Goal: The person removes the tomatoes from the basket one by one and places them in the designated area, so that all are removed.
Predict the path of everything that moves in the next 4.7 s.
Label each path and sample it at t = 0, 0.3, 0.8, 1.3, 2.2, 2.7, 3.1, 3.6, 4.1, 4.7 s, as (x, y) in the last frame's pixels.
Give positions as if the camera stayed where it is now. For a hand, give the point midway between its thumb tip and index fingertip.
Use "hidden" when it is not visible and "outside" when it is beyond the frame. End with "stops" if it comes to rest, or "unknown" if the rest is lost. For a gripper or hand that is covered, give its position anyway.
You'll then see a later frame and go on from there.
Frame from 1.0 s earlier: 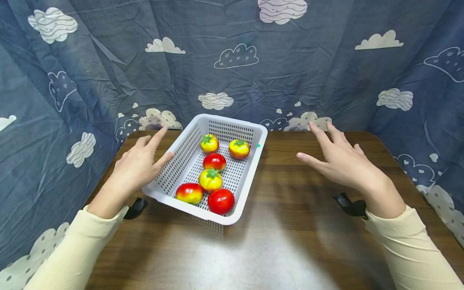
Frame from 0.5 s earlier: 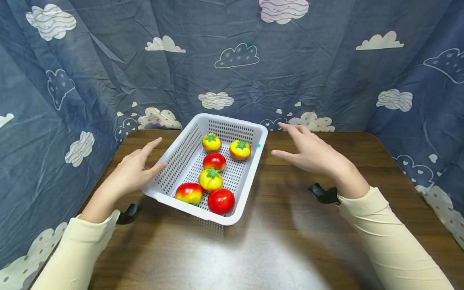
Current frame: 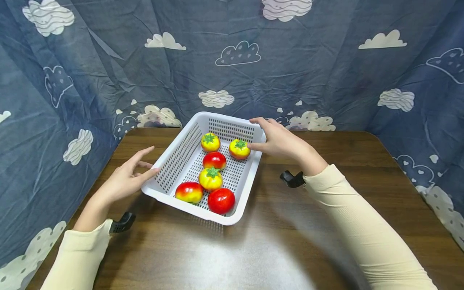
left hand: (165, 159) (164, 165) (167, 167) (164, 169) stops
right hand: (256, 134) (248, 133) (243, 139) (243, 148) (236, 154) (235, 154) (236, 152) (236, 149) (236, 145) (236, 143)

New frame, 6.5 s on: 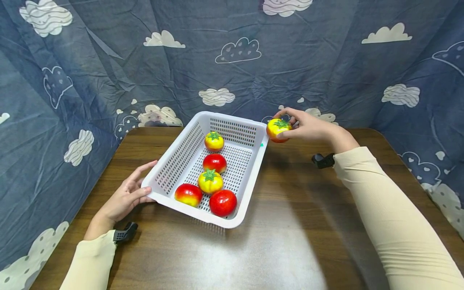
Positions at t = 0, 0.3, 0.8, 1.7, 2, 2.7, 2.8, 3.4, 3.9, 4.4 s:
yellow-red tomato with green stem: (279, 130) (289, 136) (294, 147) stops
right hand: (282, 128) (290, 133) (296, 144) (293, 146) (294, 146) (297, 145) (297, 145) (300, 144) (299, 131) (276, 118)

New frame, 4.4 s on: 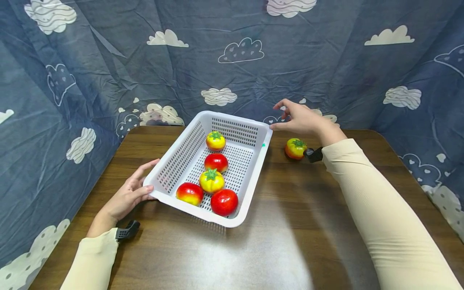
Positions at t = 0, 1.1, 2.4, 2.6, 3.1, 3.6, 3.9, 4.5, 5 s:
right hand: (278, 118) (230, 123) (221, 138) stops

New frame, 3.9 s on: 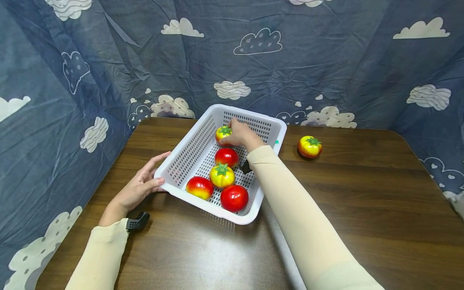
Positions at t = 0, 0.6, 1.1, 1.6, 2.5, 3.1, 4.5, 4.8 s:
yellow-red tomato with green stem: (225, 135) (225, 136) (226, 136) (224, 135) (228, 131) (237, 128) (275, 127) (284, 127)
right hand: (231, 134) (231, 136) (232, 135) (231, 133) (234, 129) (244, 126) (282, 125) (290, 125)

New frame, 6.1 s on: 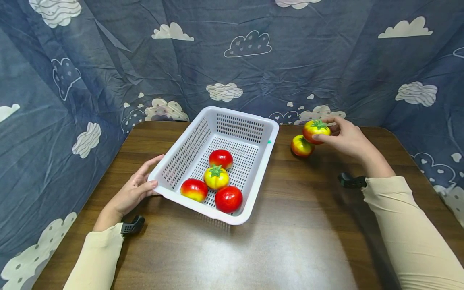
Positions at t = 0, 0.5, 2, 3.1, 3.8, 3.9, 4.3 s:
yellow-red tomato with green stem: (317, 132) (328, 137) (327, 149) stops
right hand: (324, 128) (335, 133) (335, 145) (336, 145) (339, 132) (336, 128) (307, 118)

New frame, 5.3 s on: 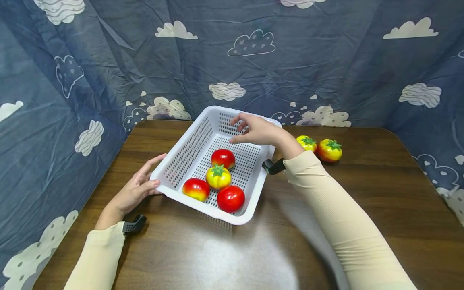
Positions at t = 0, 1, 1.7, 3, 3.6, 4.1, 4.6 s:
red tomato with yellow patch: (223, 159) (223, 159) (222, 160) (224, 158) (226, 158) (226, 155) (229, 150)
right hand: (238, 134) (223, 157) (224, 158) (226, 155) (228, 156) (229, 152) (231, 147)

